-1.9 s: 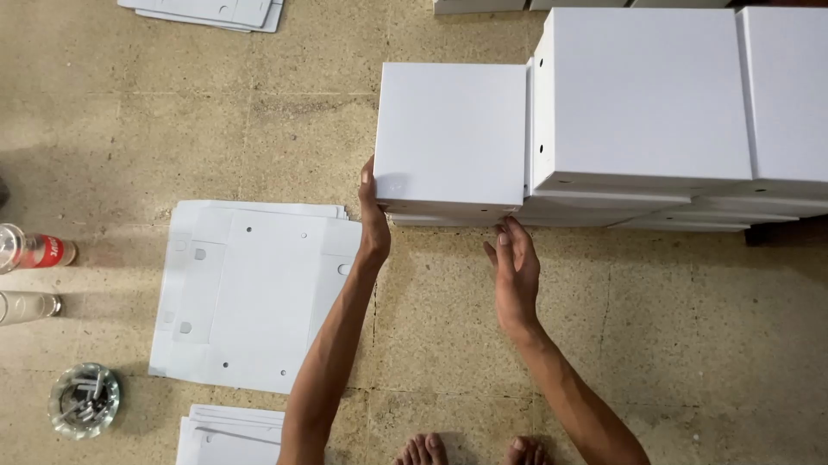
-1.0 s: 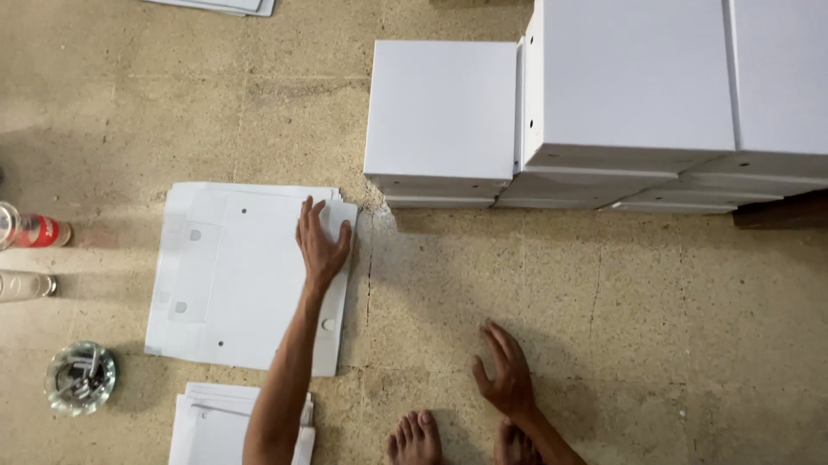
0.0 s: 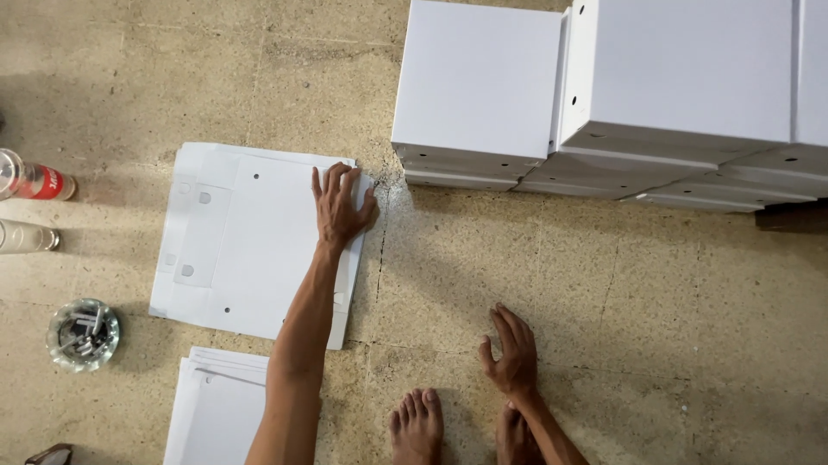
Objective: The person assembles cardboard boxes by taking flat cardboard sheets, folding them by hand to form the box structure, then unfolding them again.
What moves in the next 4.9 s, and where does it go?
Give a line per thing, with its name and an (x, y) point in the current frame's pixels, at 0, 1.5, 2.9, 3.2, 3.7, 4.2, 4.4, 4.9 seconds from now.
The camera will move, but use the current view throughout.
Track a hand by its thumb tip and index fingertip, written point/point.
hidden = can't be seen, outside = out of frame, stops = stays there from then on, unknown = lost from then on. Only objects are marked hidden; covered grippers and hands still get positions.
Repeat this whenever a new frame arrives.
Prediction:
white and grey cardboard box blank: (254, 247) (253, 248) (240, 273) (133, 317) (413, 427) (478, 371) (482, 359) (497, 356)
left hand: (370, 190)/(360, 170) (353, 192)/(338, 165) (190, 255)/(219, 257) (29, 345)/(71, 308) (231, 382)/(271, 328) (400, 305)/(389, 282) (403, 295)/(393, 276) (527, 257)/(532, 228)
right hand: (485, 339)/(493, 312) (489, 339)/(494, 314) (492, 339)/(493, 317) (499, 345)/(496, 323) (603, 355)/(549, 315) (561, 341)/(555, 335) (567, 326)/(560, 324) (584, 313)/(574, 316)

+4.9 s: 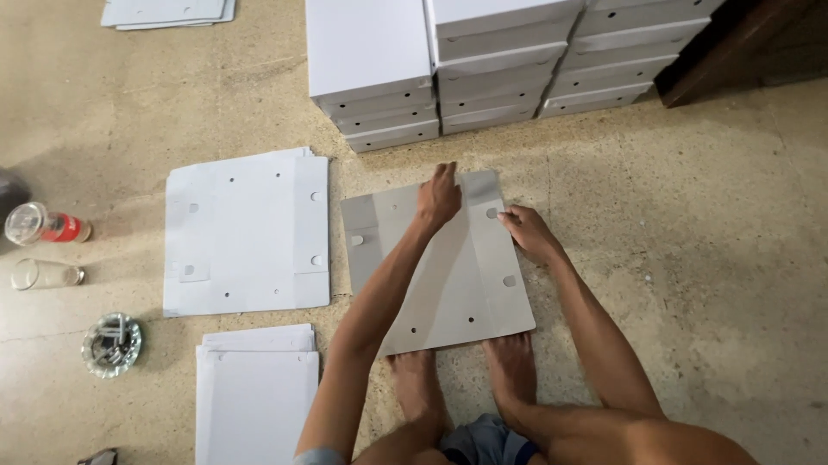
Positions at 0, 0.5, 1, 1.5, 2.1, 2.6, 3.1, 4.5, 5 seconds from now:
white and grey cardboard box blank: (435, 262) (436, 266) (433, 269) (428, 276) (426, 278) (415, 270) (411, 260) (403, 238) (401, 240)
left hand: (454, 189)/(452, 165) (466, 174)/(470, 178) (460, 203)/(460, 193) (465, 227)/(464, 221) (473, 231)/(472, 226) (477, 234)/(479, 218) (462, 233)/(443, 220) (461, 265)/(459, 264) (461, 290)/(458, 284)
right hand: (502, 214)/(502, 225) (507, 219)/(502, 232) (501, 218)/(499, 226) (481, 215)/(484, 228) (477, 219)/(480, 231) (472, 216)/(476, 235) (470, 243)/(476, 228) (469, 283)/(467, 293) (464, 284)/(464, 293)

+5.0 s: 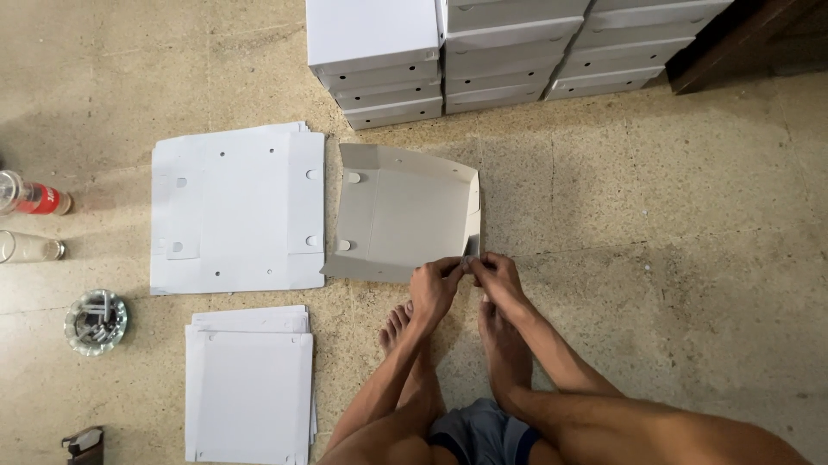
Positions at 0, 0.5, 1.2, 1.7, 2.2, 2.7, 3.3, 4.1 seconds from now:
left hand: (464, 268)/(462, 262) (462, 265)/(461, 259) (456, 267)/(457, 264) (458, 270)/(457, 273) (449, 266)/(450, 271) (453, 265)/(455, 267) (451, 275)/(452, 279) (453, 275)/(454, 276)

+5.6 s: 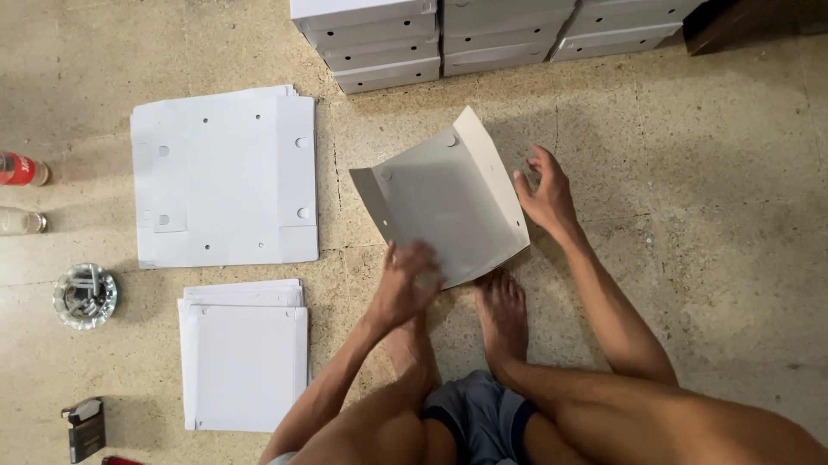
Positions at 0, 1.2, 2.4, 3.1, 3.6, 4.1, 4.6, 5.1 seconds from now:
white and grey cardboard box blank: (442, 207) (445, 213) (413, 197) (407, 179) (402, 181) (403, 182) (402, 181) (403, 201)
left hand: (441, 280)/(438, 267) (400, 182)/(393, 189) (442, 131)/(439, 130) (451, 239)/(448, 228) (437, 236)/(437, 235) (441, 239)/(443, 237) (448, 245)/(450, 236) (459, 251)/(454, 234)
right hand: (518, 173)/(535, 147) (456, 148)/(467, 159) (477, 184)/(485, 185) (451, 220)/(463, 226) (444, 228)/(450, 238) (443, 233)/(457, 246) (453, 231)/(457, 249) (461, 236)/(466, 255)

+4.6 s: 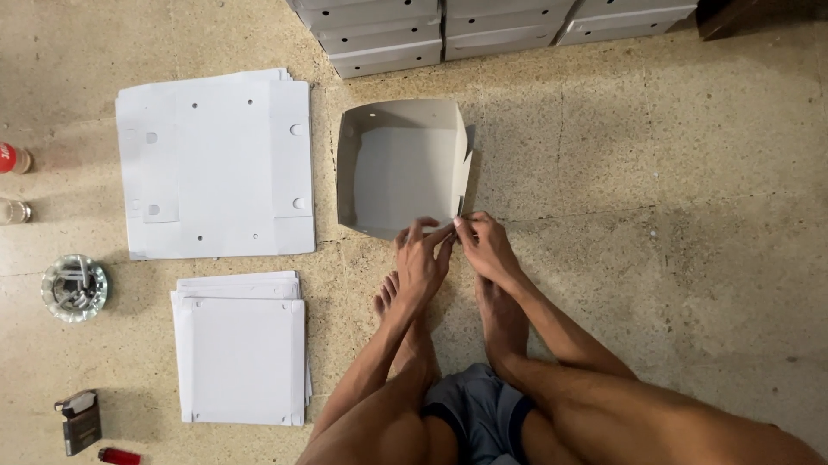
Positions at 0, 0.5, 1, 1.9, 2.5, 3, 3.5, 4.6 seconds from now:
white and grey cardboard box blank: (402, 171) (404, 191) (401, 196) (404, 207) (399, 203) (412, 198) (433, 201) (444, 209)
left hand: (451, 237)/(453, 227) (462, 243)/(457, 225) (450, 148)/(443, 151) (446, 176)/(446, 175) (457, 178)/(457, 167) (376, 158)/(360, 127) (380, 159)/(387, 147) (398, 163)/(393, 141)
right hand: (456, 222)/(460, 240) (464, 227)/(469, 247) (461, 229)/(469, 232) (453, 164)/(457, 180) (459, 164)/(461, 185) (463, 162)/(465, 139) (479, 153)/(468, 130) (490, 156)/(481, 145)

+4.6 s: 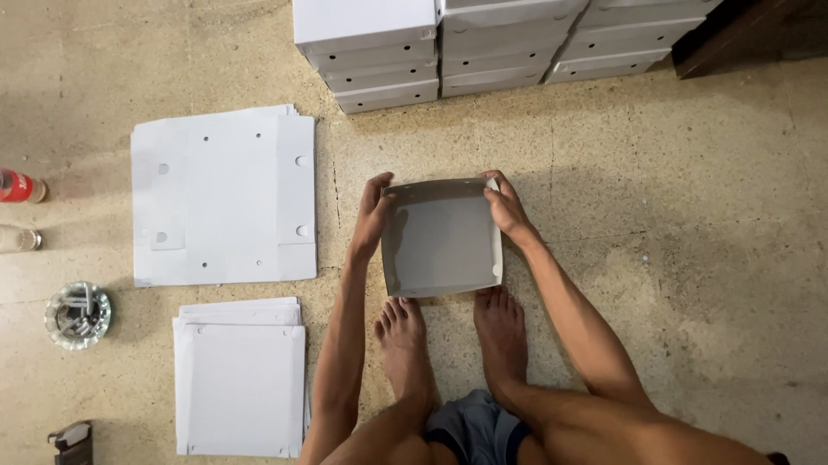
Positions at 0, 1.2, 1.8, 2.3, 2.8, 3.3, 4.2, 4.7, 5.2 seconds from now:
white and grey cardboard box blank: (441, 239) (429, 187) (431, 184) (415, 173) (413, 174) (415, 172) (417, 185) (423, 195) (425, 189)
left hand: (397, 195)/(392, 175) (413, 241)/(383, 211) (406, 243)/(387, 214) (379, 240)/(357, 217) (404, 239)/(372, 209) (396, 238)/(362, 217) (388, 234)/(348, 213) (394, 258)/(391, 256) (393, 255)/(357, 223)
right hand: (484, 189)/(476, 179) (477, 229)/(486, 204) (484, 228)/(491, 204) (437, 268)/(431, 250) (466, 212)/(476, 178) (465, 221)/(488, 183) (433, 277)/(430, 253) (473, 247)/(471, 245) (470, 240)/(478, 207)

